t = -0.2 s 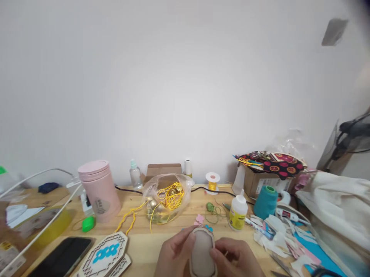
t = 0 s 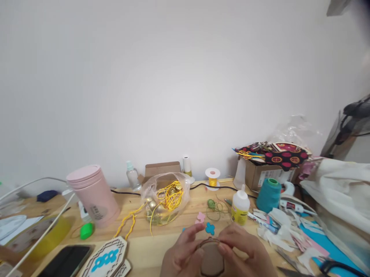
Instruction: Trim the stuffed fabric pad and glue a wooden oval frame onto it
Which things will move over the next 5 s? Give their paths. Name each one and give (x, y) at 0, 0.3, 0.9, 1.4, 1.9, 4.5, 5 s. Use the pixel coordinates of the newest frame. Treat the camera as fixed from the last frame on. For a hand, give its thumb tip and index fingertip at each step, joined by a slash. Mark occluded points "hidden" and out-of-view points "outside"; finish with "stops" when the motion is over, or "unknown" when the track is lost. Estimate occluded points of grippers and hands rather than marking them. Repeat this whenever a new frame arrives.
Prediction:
wooden oval frame with white fabric pad: (212, 259) (210, 259) (216, 262) (213, 251) (204, 233) (194, 246) (210, 245)
right hand: (219, 243)/(211, 246) (218, 249)/(213, 253) (219, 240)/(215, 248) (221, 234)/(218, 252) (214, 240)/(219, 263) unknown

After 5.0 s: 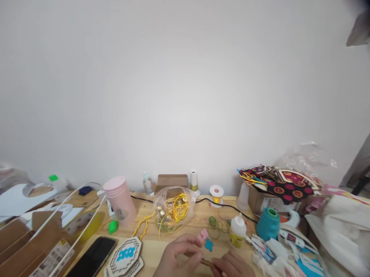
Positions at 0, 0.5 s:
wooden oval frame with white fabric pad: (204, 263) (199, 269)
left hand: (201, 253)/(205, 257) (191, 256)/(196, 257)

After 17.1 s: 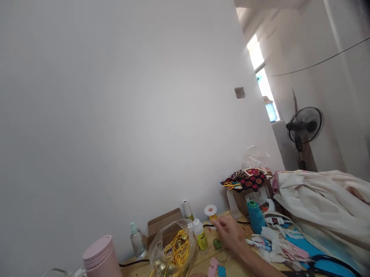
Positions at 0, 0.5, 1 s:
right hand: (214, 222)/(216, 228) (225, 225)/(231, 239) (225, 228)/(230, 242)

